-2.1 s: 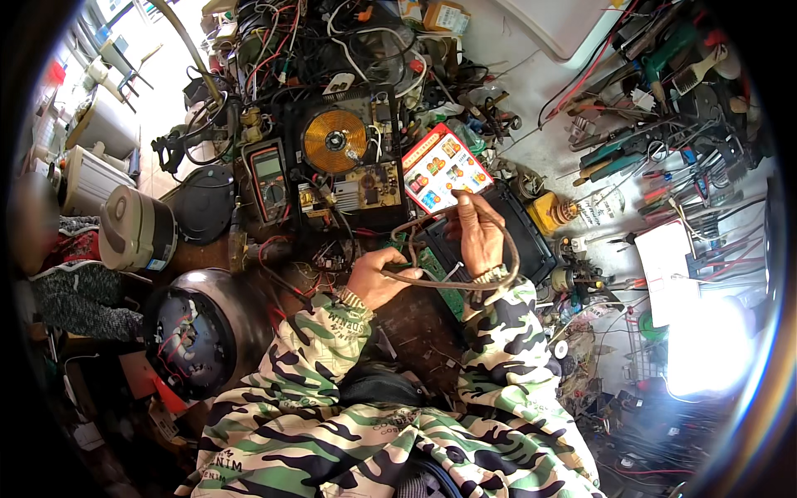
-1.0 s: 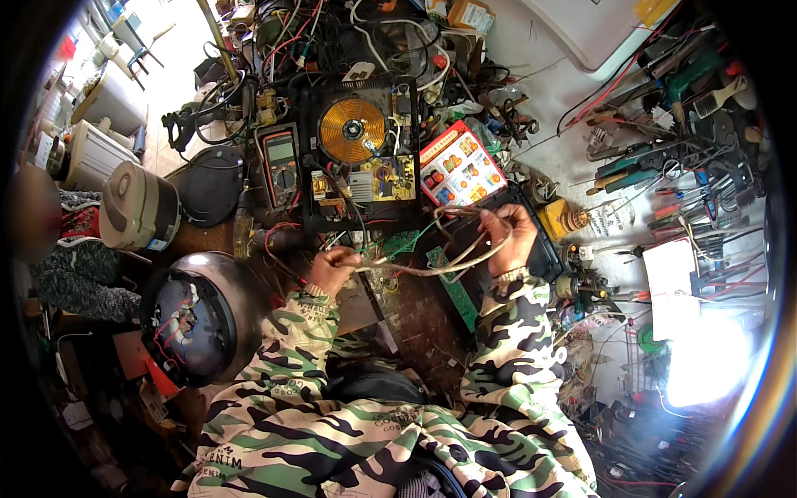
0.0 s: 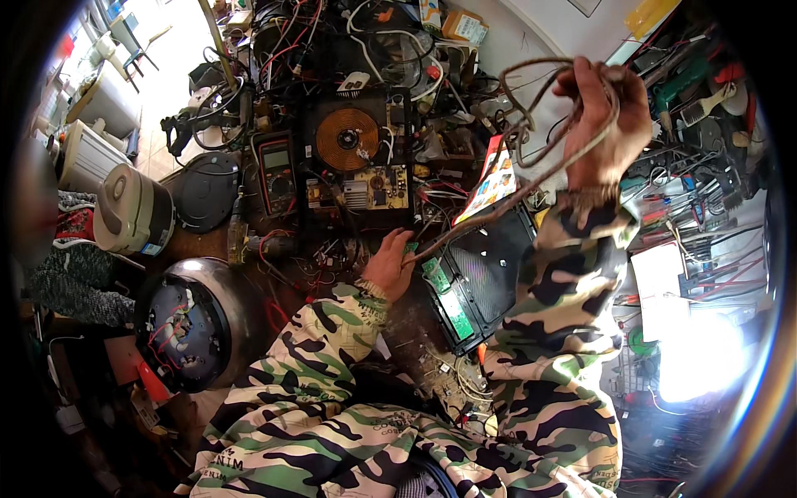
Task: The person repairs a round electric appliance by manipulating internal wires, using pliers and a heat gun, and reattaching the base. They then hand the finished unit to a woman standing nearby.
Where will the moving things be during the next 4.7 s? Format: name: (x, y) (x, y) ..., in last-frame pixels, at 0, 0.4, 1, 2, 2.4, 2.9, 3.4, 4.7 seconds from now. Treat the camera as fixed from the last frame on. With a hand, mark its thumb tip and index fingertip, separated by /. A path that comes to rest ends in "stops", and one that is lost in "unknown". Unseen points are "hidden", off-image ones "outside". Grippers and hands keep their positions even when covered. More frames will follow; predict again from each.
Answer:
beige braided power cord: (560, 164) (618, 141) (523, 251) (355, 247) (339, 249) (262, 239) (276, 268) (292, 272)
left hand: (412, 255)/(409, 231) (418, 226)/(416, 206) (387, 294)/(370, 236) (284, 337)/(291, 348) (241, 331)/(254, 329) (226, 291)/(238, 284) (237, 269)/(248, 261) (227, 328)/(206, 298)

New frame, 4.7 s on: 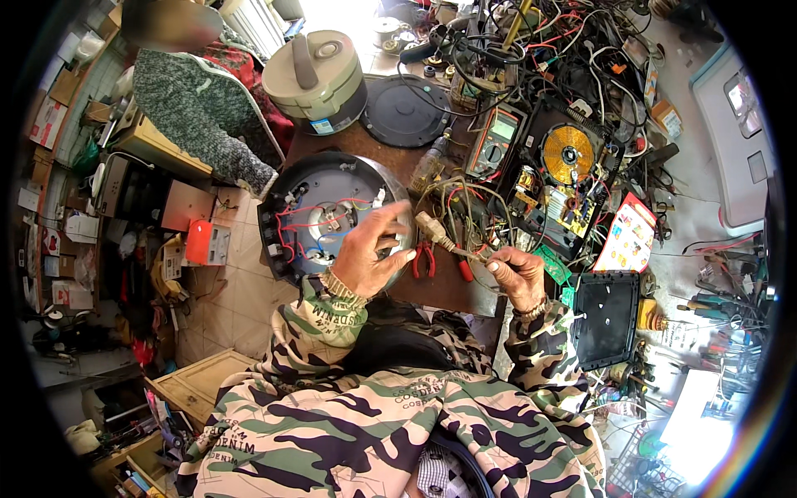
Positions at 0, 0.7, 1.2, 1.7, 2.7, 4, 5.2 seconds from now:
beige braided power cord: (471, 230) (464, 193) (480, 192) (479, 190) (471, 212) (479, 213) (473, 205)
left hand: (408, 249)/(408, 209) (361, 235)/(345, 195) (384, 222)/(377, 203) (386, 222)/(383, 205) (242, 240)/(226, 223) (322, 331)/(315, 318) (347, 331)/(344, 315)
right hand: (488, 264)/(486, 268) (429, 219)/(429, 211) (418, 205)/(416, 212) (411, 204)/(412, 212) (523, 258)/(524, 259) (530, 250)/(525, 253) (495, 285)/(499, 281)

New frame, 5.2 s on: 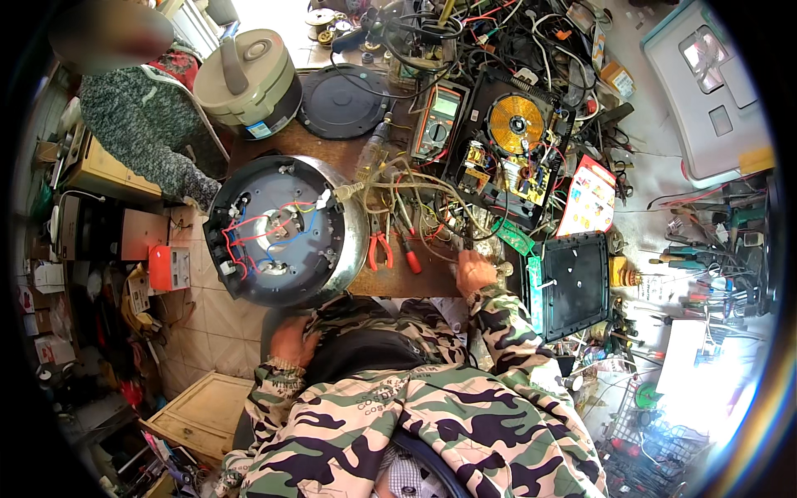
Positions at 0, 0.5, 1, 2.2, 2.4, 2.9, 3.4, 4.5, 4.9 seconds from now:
beige braided power cord: (423, 188) (461, 207) (503, 274) (480, 381) (513, 373) (518, 301) (511, 363) (497, 356) (488, 365)
left hand: (317, 335)/(311, 319) (380, 298)/(370, 269) (435, 285)/(432, 260) (441, 417)/(460, 409) (464, 411)/(474, 405) (487, 328)/(483, 323) (423, 323)/(450, 298) (424, 335)/(432, 332) (425, 368)/(433, 362)
right hand: (458, 265)/(462, 260) (549, 307)/(563, 297) (649, 409)/(644, 404) (580, 423)/(594, 410) (604, 430)/(604, 430) (626, 415)/(629, 406) (581, 462)/(577, 441) (530, 448)/(530, 447) (535, 433)/(541, 439)

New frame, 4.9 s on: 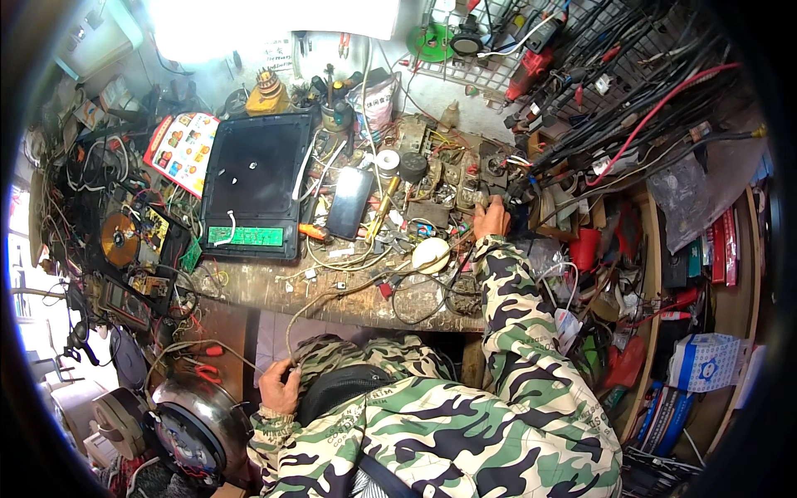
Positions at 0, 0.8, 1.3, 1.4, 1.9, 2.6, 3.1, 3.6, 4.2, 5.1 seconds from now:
beige braided power cord: (318, 296) (309, 305) (330, 302) (330, 302) (231, 357) stops
round steel electric pot with exposed wiring: (199, 430) (199, 430) (199, 430) (199, 430) (199, 430) (198, 426) (200, 420) (195, 410) (188, 401) (196, 433)
left hand: (296, 372)/(294, 361) (295, 368)/(290, 358) (301, 364)/(290, 351) (294, 378)/(283, 367) (257, 456)/(246, 459) (222, 480)/(214, 473) (227, 490)/(211, 476) (208, 484)/(188, 478) (201, 486)/(184, 477) (219, 487)/(215, 472)
right hand: (476, 208)/(492, 197) (473, 202)/(478, 196) (491, 179)/(496, 168) (489, 176)/(493, 161) (235, 346)/(226, 331) (183, 401)/(179, 380) (145, 382)/(168, 376) (140, 373)/(169, 374) (136, 367)/(167, 372) (166, 376)/(179, 379)

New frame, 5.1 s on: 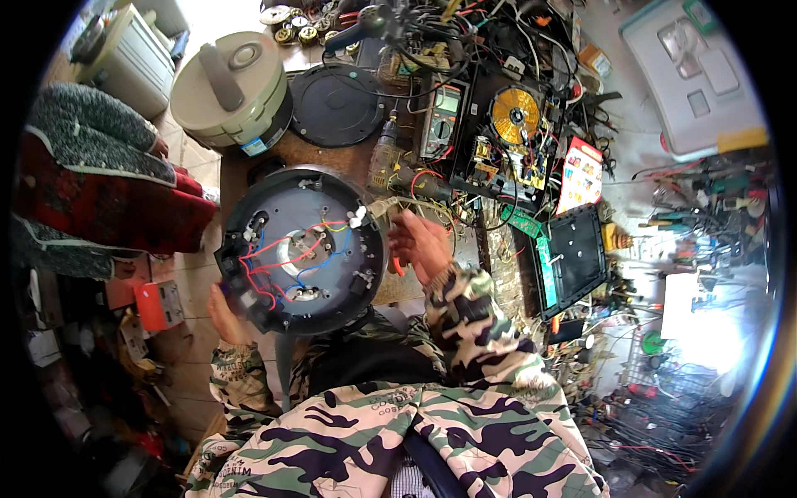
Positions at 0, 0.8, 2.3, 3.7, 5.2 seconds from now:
beige braided power cord: (430, 205) (428, 203) (409, 270) stops
round steel electric pot with exposed wiring: (303, 249) (301, 245) (304, 249) (296, 250) (263, 298)
round black plastic base cover: (336, 106) (336, 106) (336, 106) (357, 124) (368, 214)
left hand: (211, 287)/(228, 272) (210, 288)/(227, 266) (237, 311)/(253, 296) (243, 298)/(251, 288) (259, 333)/(269, 319)
right hand: (405, 215)/(392, 224) (370, 193)/(373, 212) (376, 113)/(394, 113) (422, 129)/(414, 124) (498, 185)/(472, 155)

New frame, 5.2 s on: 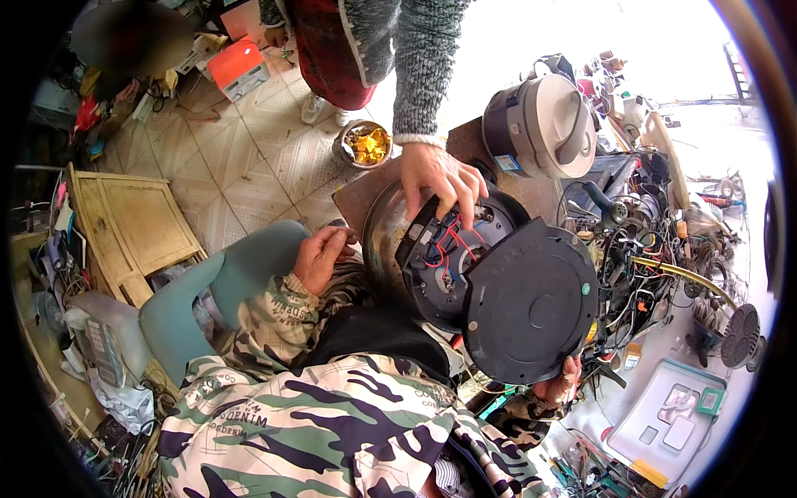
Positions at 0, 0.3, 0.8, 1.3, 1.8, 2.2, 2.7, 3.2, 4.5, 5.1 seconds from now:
round steel electric pot with exposed wiring: (442, 255) (442, 255) (442, 255) (471, 250) (476, 246) (477, 247) (475, 252) (463, 255) (448, 250) (467, 254)
round black plastic base cover: (530, 303) (514, 295) (505, 287) (475, 272) (472, 266) (467, 263) (458, 260) (441, 251) (428, 245) (452, 258)
left hand: (341, 233)/(352, 234) (352, 236)/(361, 237) (380, 267)/(377, 253) (423, 244)/(414, 200) (426, 242)/(416, 201) (420, 244)/(415, 202) (416, 239)/(413, 199) (403, 227)/(404, 192) (413, 222)/(412, 192) (424, 233)/(411, 195)
right hand: (569, 363)/(571, 335) (561, 349)/(560, 322) (555, 334)/(551, 312) (528, 314)/(522, 290) (518, 294)/(517, 290) (513, 288)/(518, 287) (502, 292)/(517, 286) (484, 305)/(507, 295) (492, 295)/(506, 289) (501, 294)/(509, 284)

